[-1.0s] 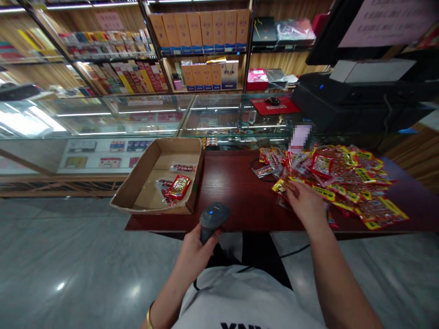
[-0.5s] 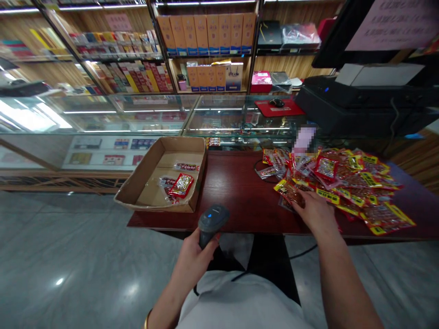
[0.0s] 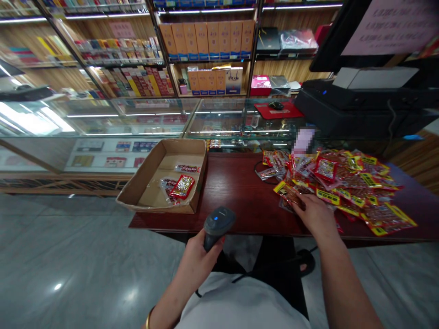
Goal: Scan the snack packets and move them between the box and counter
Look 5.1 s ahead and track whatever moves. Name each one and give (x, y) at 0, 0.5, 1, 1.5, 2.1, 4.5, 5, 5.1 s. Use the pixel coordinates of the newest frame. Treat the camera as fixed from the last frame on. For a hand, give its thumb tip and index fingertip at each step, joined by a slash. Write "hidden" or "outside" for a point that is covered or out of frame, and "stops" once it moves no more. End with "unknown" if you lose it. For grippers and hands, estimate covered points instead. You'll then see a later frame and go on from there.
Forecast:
gray barcode scanner: (218, 224) (212, 221) (206, 222) (210, 225) (210, 224) hidden hidden hidden
large yellow-edged snack packet: (287, 193) (279, 195) (271, 193) (270, 187) (284, 182) (244, 177) stops
left hand: (221, 239)/(219, 242) (215, 234)/(214, 235) (210, 238)/(208, 241) (212, 244)/(211, 245) (214, 241)/(211, 244) unknown
right hand: (294, 201)/(296, 194) (288, 200)/(286, 194) (279, 200)/(279, 190) (272, 196)/(275, 185) (284, 184)/(285, 180) (248, 176)/(249, 172) stops

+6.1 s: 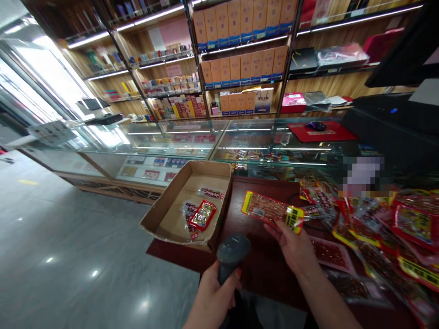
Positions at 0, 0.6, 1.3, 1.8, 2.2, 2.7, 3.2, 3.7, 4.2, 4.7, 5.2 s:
gray barcode scanner: (233, 253) (236, 245) (230, 248) (238, 247) (238, 249) (237, 251) (243, 260) (237, 260) (235, 262) (236, 260) (236, 258)
large yellow-edged snack packet: (272, 211) (199, 220) stops
clear dark snack stick packet: (353, 287) (340, 277) (295, 232) (279, 227) (271, 226) (275, 231) (281, 226) (275, 226) (271, 224) (270, 227) (268, 230)
left hand: (243, 264)/(239, 275) (249, 263)/(243, 269) (242, 266)/(237, 271) (249, 266)/(244, 271) (249, 268)/(244, 275) (247, 271)/(243, 276) (244, 283)/(246, 288) (238, 284)/(240, 287) (237, 287)/(238, 294) (237, 284)/(239, 290) (237, 282)/(237, 288)
right hand: (274, 215)/(276, 213) (356, 275)/(344, 256) (303, 240)/(298, 242) (284, 226)/(276, 208) (279, 226)/(274, 223) (282, 229)/(276, 226) (291, 229)/(283, 223) (286, 228)/(277, 223) (279, 224)/(271, 220) (282, 229)/(273, 224) (279, 231)/(271, 226)

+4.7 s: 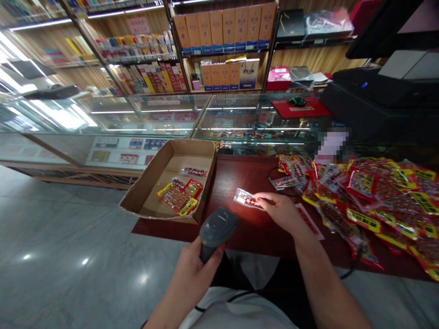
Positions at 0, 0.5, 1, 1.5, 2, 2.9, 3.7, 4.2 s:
clear dark snack stick packet: (250, 200) (247, 202) (246, 205) (247, 205) (191, 189) (190, 198) stops
small red snack packet: (309, 221) (309, 221) (309, 221) (309, 221) (309, 221) (288, 207) (266, 205) (271, 203)
left hand: (218, 249)/(220, 253) (219, 248)/(219, 252) (221, 244)/(220, 249) (223, 246)/(222, 248) (225, 243)/(221, 246) stops
right hand: (260, 200)/(252, 197) (257, 202)/(250, 199) (256, 205)/(250, 202) (256, 204)/(250, 201) (217, 184)/(212, 171) (296, 220)/(290, 211) (273, 210)/(267, 194) (281, 203)/(283, 188)

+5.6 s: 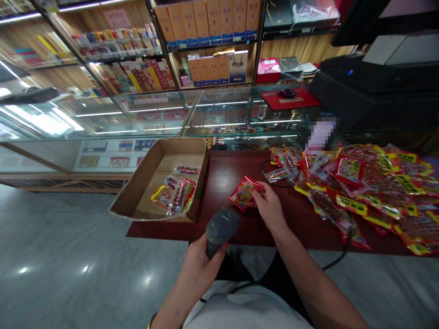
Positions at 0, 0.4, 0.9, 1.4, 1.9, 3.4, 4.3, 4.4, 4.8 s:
gray barcode scanner: (222, 228) (215, 226) (218, 222) (217, 223) (219, 223) (213, 220) stops
small red snack packet: (246, 193) (211, 164) (185, 192) stops
clear dark snack stick packet: (276, 175) (276, 175) (270, 175) (270, 175) (248, 186) (252, 182) (171, 194) stops
clear dark snack stick packet: hidden hidden hidden hidden (289, 165) (289, 165) (292, 155) (288, 154) (251, 177)
left hand: (221, 247)/(223, 249) (220, 242)/(217, 247) (222, 239)/(221, 242) (221, 240)/(219, 243) (223, 238)/(221, 242) (223, 233)/(220, 239) (225, 234)/(222, 241) (224, 234)/(221, 242) (224, 233)/(221, 239)
right hand: (251, 189)/(253, 185) (225, 163)/(225, 158) (280, 173)/(268, 169) (272, 178)/(266, 174) (252, 184)/(252, 183) (256, 183)/(259, 183) (282, 167)/(285, 153) (278, 168)/(285, 151) (252, 180)/(251, 179)

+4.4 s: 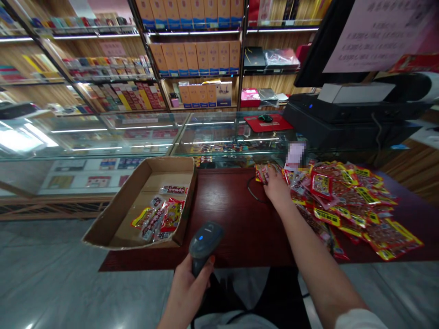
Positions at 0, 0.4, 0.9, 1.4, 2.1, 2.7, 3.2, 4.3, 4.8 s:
gray barcode scanner: (206, 243) (204, 242) (202, 239) (201, 235) (200, 238) (197, 240) (207, 238) (204, 241) (206, 244)
clear dark snack stick packet: (270, 173) (237, 196) (236, 198) (233, 202) (232, 200) (160, 233) stops
clear dark snack stick packet: (310, 223) (310, 223) (310, 223) (310, 223) (310, 223) (310, 223) (300, 214) (230, 209) (232, 211)
left hand: (212, 258)/(209, 268) (213, 256)/(209, 264) (212, 252)/(208, 262) (210, 249)/(205, 257) (208, 251)/(204, 259) (208, 253)/(201, 262) (216, 253)/(212, 260) (209, 257)/(207, 263) (210, 259)/(209, 264)
right hand: (263, 185)/(267, 170) (239, 198)/(238, 197) (238, 203)/(239, 196) (234, 205)/(237, 199) (235, 204)/(237, 199) (231, 205)/(230, 188) (301, 221)/(303, 209) (235, 209)/(229, 201) (237, 208)/(231, 206)

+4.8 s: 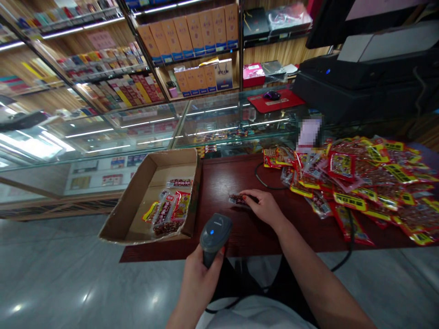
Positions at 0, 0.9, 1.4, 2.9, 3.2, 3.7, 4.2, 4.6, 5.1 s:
gray barcode scanner: (215, 235) (215, 235) (206, 234) (208, 235) (212, 236) (214, 235) (216, 234) (216, 235) (209, 233)
clear dark snack stick packet: (239, 200) (240, 201) (189, 180) (163, 195) stops
clear dark snack stick packet: hidden hidden hidden (249, 210) (252, 205) (242, 200) (243, 201) (238, 190) (145, 209)
right hand: (245, 197)/(238, 195) (244, 199)/(238, 196) (202, 177)/(197, 166) (249, 222)/(243, 205) (259, 204)/(250, 194) (248, 198)/(243, 197) (249, 198)/(244, 197) (236, 185)/(230, 183) (258, 163)/(257, 151)

